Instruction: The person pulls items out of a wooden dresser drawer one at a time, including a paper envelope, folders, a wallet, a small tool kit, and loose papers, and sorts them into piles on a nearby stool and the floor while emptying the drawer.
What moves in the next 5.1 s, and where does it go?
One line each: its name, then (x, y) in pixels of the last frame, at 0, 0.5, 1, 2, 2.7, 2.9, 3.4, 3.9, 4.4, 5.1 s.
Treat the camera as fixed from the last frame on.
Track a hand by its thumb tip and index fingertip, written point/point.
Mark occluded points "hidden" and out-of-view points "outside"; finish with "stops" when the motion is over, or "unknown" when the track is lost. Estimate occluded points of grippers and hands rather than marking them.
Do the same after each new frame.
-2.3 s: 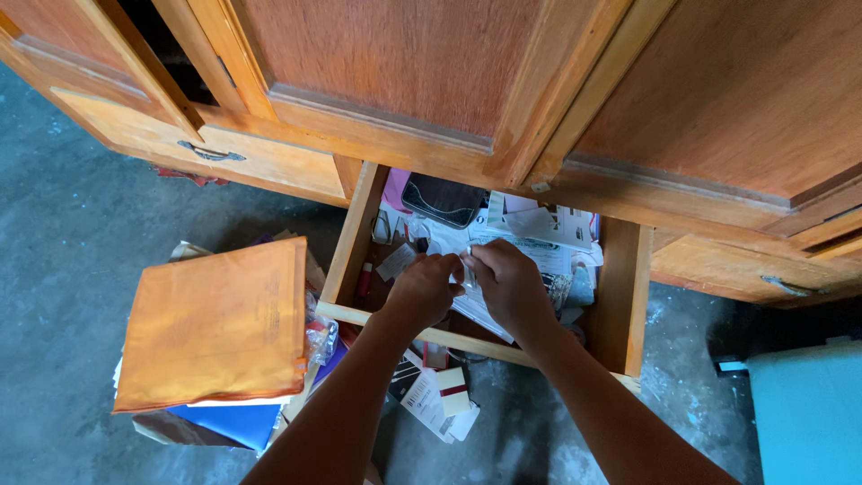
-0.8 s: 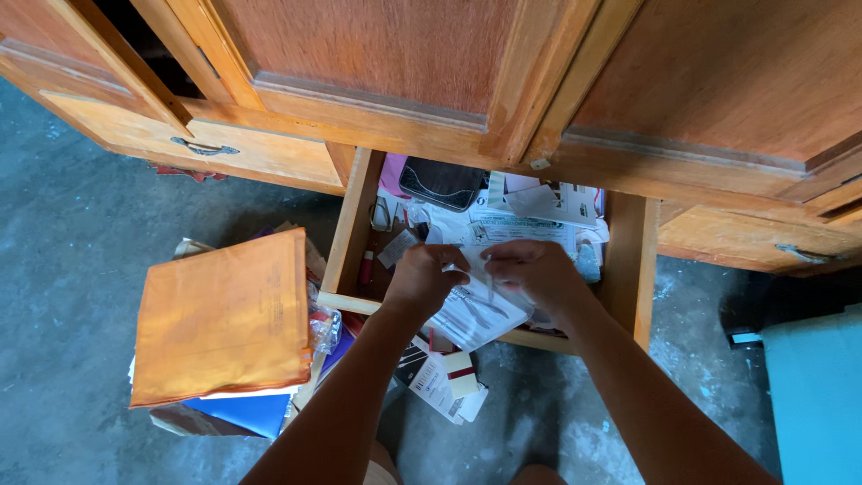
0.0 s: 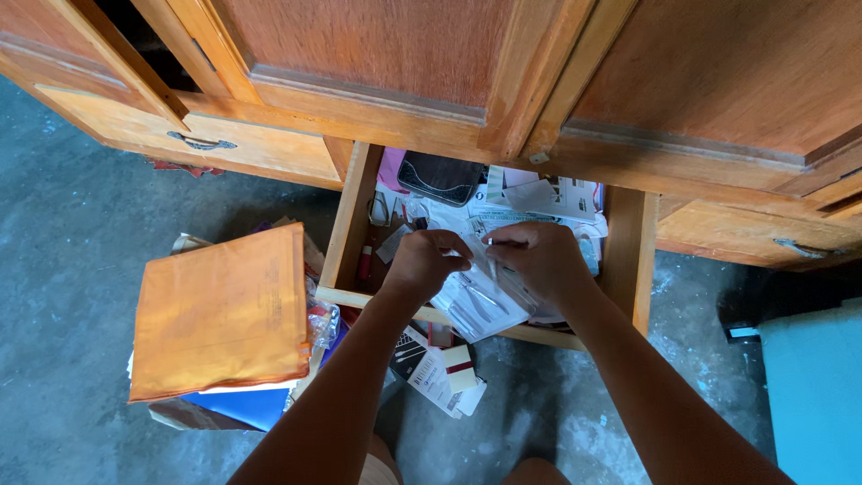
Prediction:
clear plastic tool kit pouch: (481, 296) (480, 297) (491, 299) (491, 282) (444, 302) (449, 295) (418, 293) (277, 286) (277, 297) (267, 320)
white brochure with four photos: (566, 198) (566, 198) (566, 198) (566, 198) (566, 198) (566, 198) (522, 207) (377, 240) (275, 237) (404, 258)
small white paper slip: (531, 195) (531, 195) (531, 195) (531, 195) (531, 195) (531, 195) (517, 192) (439, 244) (412, 244) (492, 260)
left hand: (469, 266)/(471, 260) (473, 262)/(474, 253) (487, 256)/(488, 250) (492, 236)/(490, 232) (454, 258)/(451, 250) (426, 255)/(424, 249) (364, 268)/(359, 267) (234, 326)/(235, 323) (279, 279)/(239, 282) (426, 295)/(418, 267)
right hand: (490, 253)/(488, 241) (510, 224)/(506, 220) (514, 235)/(510, 232) (511, 244)/(514, 240) (465, 266)/(465, 236) (518, 229)/(520, 224) (547, 209)/(542, 214) (482, 259)/(481, 256) (459, 249)/(456, 246) (492, 266)/(494, 261)

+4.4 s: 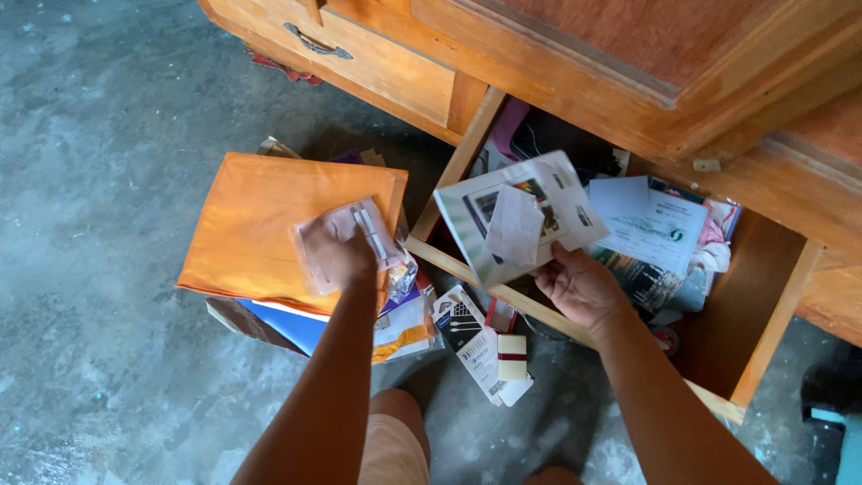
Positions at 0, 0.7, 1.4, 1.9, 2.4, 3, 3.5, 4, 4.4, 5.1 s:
clear plastic tool kit pouch: (358, 240) (342, 258) stops
white brochure with four photos: (523, 218) (620, 276) (619, 287) (665, 297) (627, 296) (647, 298) (647, 291) (643, 296) (652, 297) (574, 322)
small white paper slip: (515, 225) (578, 261) (568, 289) hidden hidden hidden hidden hidden hidden hidden
white envelope with green logo: (656, 230) (656, 230) (648, 268) (731, 315) (643, 355) (662, 368) (657, 366) (653, 374) (662, 377) (624, 402)
pink and clear plastic wrapper: (718, 222) (718, 222) (718, 222) (718, 222) (718, 222) (679, 289) (519, 398) (502, 394) stops
pale pink folded paper: hidden hidden (698, 259) (698, 259) (698, 259) (659, 309) (554, 382) (467, 443) stops
long yellow box base with black lining: hidden hidden hidden (722, 267) (722, 267) (722, 267) (722, 267) (671, 249) (672, 266) (621, 313)
left hand: (357, 218)/(317, 209) (506, 280)/(503, 248) (486, 285)/(484, 261) (508, 280)/(510, 268) (503, 277)/(497, 258) (500, 282)/(497, 262) (494, 277)/(499, 256) (495, 282)/(501, 263) (497, 283)/(505, 264) (472, 311)/(476, 273)
right hand: (558, 243)/(553, 239) (577, 268)/(577, 263) (618, 262)/(635, 271) (619, 320)/(617, 323) (675, 241)/(691, 238) (662, 308)/(681, 316) (513, 415)/(526, 360) (632, 269)/(664, 241) (629, 268)/(639, 245) (557, 274)/(542, 278)

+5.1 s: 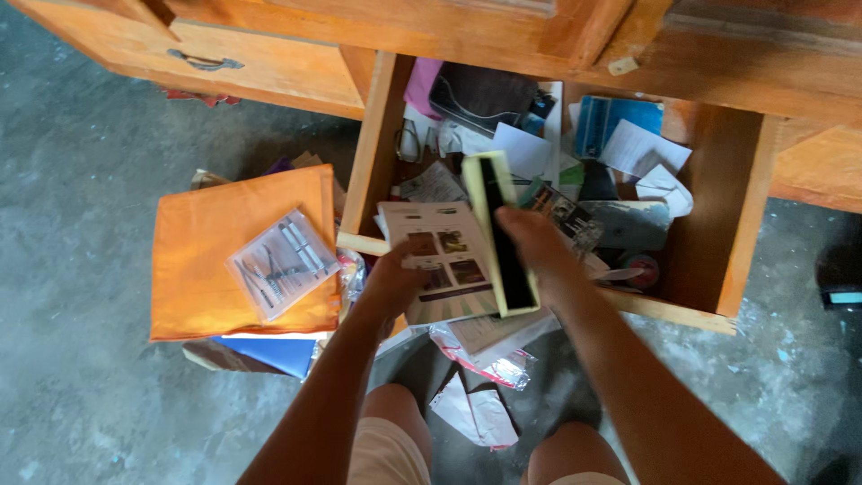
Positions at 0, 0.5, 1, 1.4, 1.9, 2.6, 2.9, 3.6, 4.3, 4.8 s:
white brochure with four photos: (438, 259) (464, 259) (459, 241) (467, 258) (443, 253) (448, 252) (458, 246) (458, 230) (452, 234) (455, 243)
white envelope with green logo: (505, 330) (533, 308) (518, 317) (507, 341) (479, 333) (484, 335) (512, 313) (479, 322) (496, 322) (495, 320)
long yellow box base with black lining: (501, 234) (404, 251) (335, 252) (341, 249) (319, 255) (352, 269) (375, 259) (360, 248) (364, 251) (342, 268)
long yellow box lid with bow: hidden hidden hidden hidden (412, 100) (424, 98) (523, 116) (433, 247) (426, 249) (431, 258)
black stitched wallet: (481, 97) (481, 97) (468, 86) (528, 188) (516, 196) (489, 215) stops
pink sheet: (422, 85) (422, 85) (422, 85) (422, 85) (422, 85) (422, 85) (422, 85) (422, 85) (422, 85) (405, 110)
left hand: (429, 277)/(428, 238) (437, 244)/(451, 250) (443, 246)/(452, 256) (431, 252)/(445, 254) (408, 248)/(419, 252) (399, 234)/(427, 244) (407, 231)/(434, 243) (405, 229)/(430, 248) (425, 228)/(428, 240) (433, 243)/(427, 255)
right hand: (508, 216)/(498, 225) (447, 232)/(451, 233) (488, 78)/(509, 93) (572, 180)/(599, 169) (410, 121)/(400, 126) (411, 121)/(425, 128) (526, 160)/(560, 148) (453, 300)/(487, 282) (447, 291)/(463, 274) (428, 124)/(439, 108)

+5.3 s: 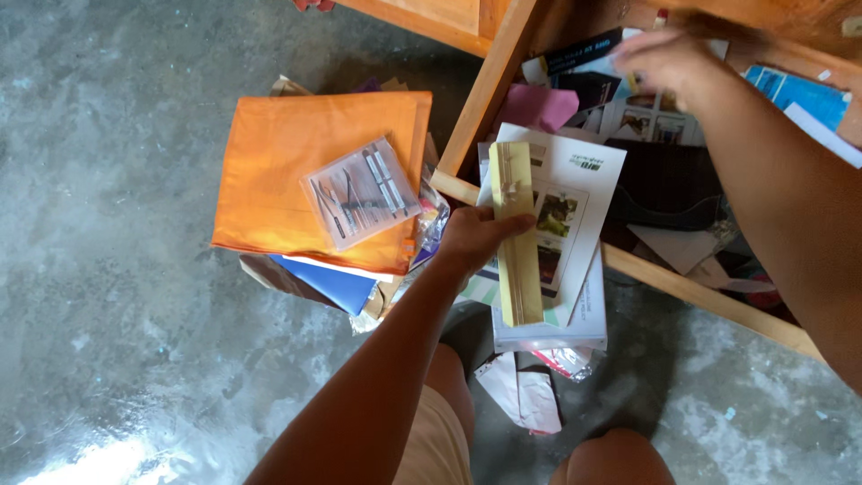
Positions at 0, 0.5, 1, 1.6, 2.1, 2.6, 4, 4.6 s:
white brochure with four photos: (559, 222) (557, 226) (552, 228) (544, 234) (539, 231) (513, 258) hidden hidden
white envelope with green logo: (566, 321) (565, 326) (560, 324) (555, 330) (562, 332) (606, 329) (612, 334) (613, 338)
long yellow box base with black lining: (509, 236) (505, 238) (504, 239) (497, 240) (496, 241) (539, 231) (544, 237) (546, 239)
long yellow box lid with bow: (517, 233) (514, 235) (512, 235) (505, 238) (504, 239) (550, 230) (556, 236) (558, 237)
Hajj booklet with white leaflets: (599, 78) (659, 88) (628, 96) (585, 103) outside (619, 238) (610, 251) (613, 251)
dark green booklet with mosque picture: hidden hidden hidden hidden hidden (685, 185) (685, 185) (749, 161)
left hand: (530, 222)/(518, 226) (527, 224)/(511, 229) (524, 223)/(508, 229) (516, 228)/(504, 234) (509, 220)/(510, 226) (563, 211)/(556, 220) (567, 217)/(560, 218) (566, 221)/(563, 221)
right hand: (616, 71)/(616, 60) (651, 119)/(653, 128) (621, 103)/(646, 98) (621, 165)/(644, 131) outside (664, 223)/(648, 215) (701, 210)/(732, 177) (759, 177)/(830, 143)

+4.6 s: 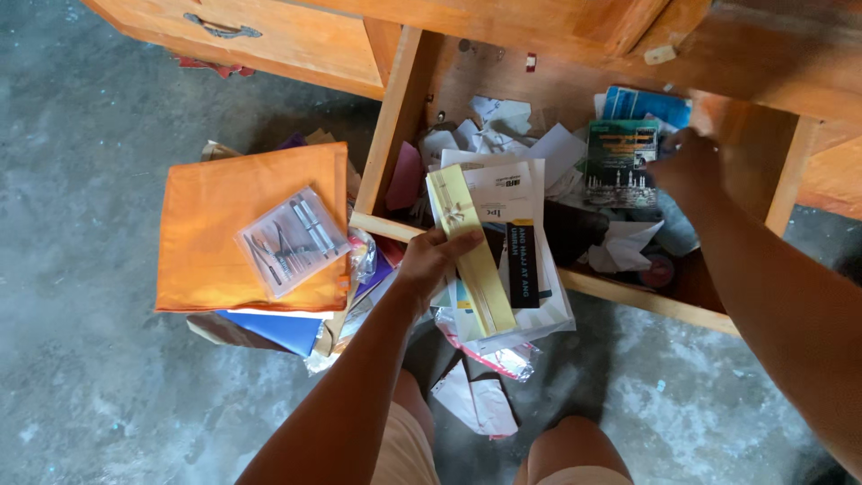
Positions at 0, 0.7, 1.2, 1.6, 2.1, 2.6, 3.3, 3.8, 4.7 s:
long yellow box base with black lining: (463, 253) (457, 257) (459, 252) (440, 265) (420, 274) (420, 278) (414, 297) (407, 303) (481, 290)
long yellow box lid with bow: (471, 251) (464, 254) (466, 248) (448, 261) (427, 270) (425, 274) (420, 294) (413, 299) (486, 285)
Hajj booklet with white leaflets: (516, 256) (514, 260) (513, 196) (507, 259) (486, 255) (485, 255) (475, 273) (472, 280) (528, 205)
dark green booklet with mosque picture: (622, 163) (621, 148) (497, 226) (470, 263) (449, 266) (449, 269) (443, 287) (442, 292) (494, 338)
crumpled white paper: (556, 151) (556, 151) (556, 151) (521, 151) (522, 170) (592, 164) (613, 166) stops
small red gift box lid with ribbon: hidden hidden hidden hidden hidden hidden hidden (536, 137) (503, 259)
small red gift box base: hidden hidden hidden hidden hidden hidden hidden (537, 144) (498, 265)
left hand: (475, 236)/(477, 236) (471, 239)/(473, 237) (466, 230)/(477, 235) (452, 247)/(454, 250) (432, 259)/(432, 259) (429, 262)/(431, 262) (417, 281)/(421, 275) (407, 288)/(416, 279) (478, 275)/(485, 273)
right hand: (638, 174)/(685, 140) (626, 142)/(624, 136) (496, 255)/(516, 227) (497, 149)/(512, 101) (550, 182)/(541, 156) (610, 186)/(603, 153) (480, 174)/(481, 173) (555, 148)/(559, 132) (537, 257)/(534, 235)

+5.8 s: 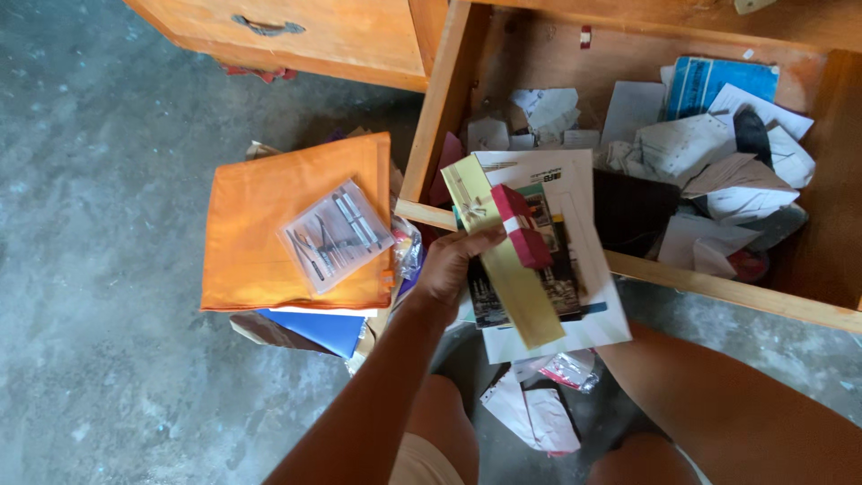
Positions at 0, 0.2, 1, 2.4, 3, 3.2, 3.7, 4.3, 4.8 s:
long yellow box base with black lining: (497, 256) (495, 262) (512, 263) (529, 254) (526, 249) stops
long yellow box lid with bow: (502, 252) (501, 258) (520, 261) (537, 249) (534, 246) stops
Hajj booklet with white leaflets: (572, 256) (576, 258) (591, 309) (591, 263) (590, 331) (597, 330) (573, 341) (594, 335) (594, 333)
dark green booklet with mosque picture: (545, 276) (544, 279) (554, 271) (562, 255) (575, 288) (584, 295) (514, 290) (575, 280) (582, 282)
small red gift box lid with ribbon: (520, 226) (520, 233) (697, 234) (625, 164) (565, 208) (560, 209) (575, 212) (583, 194) (589, 203)
small red gift box base: (516, 232) (516, 238) (594, 235) hidden (558, 210) (550, 205) (561, 210) (557, 208) (557, 203)
left hand: (496, 238)/(507, 233) (494, 245)/(505, 239) (527, 238)/(522, 246) (539, 226)/(525, 245) (537, 215)/(534, 244) (539, 219)/(530, 242) (541, 220)/(529, 241) (541, 211)/(532, 237) (530, 209)/(530, 236)
right hand: (533, 260)/(514, 253) (536, 273)/(517, 266) (724, 272)/(725, 268) (606, 182)/(649, 155) (542, 231)/(567, 172) (543, 234)/(560, 170) (563, 225)/(581, 180) (572, 209)/(585, 172) (570, 244)/(596, 170)

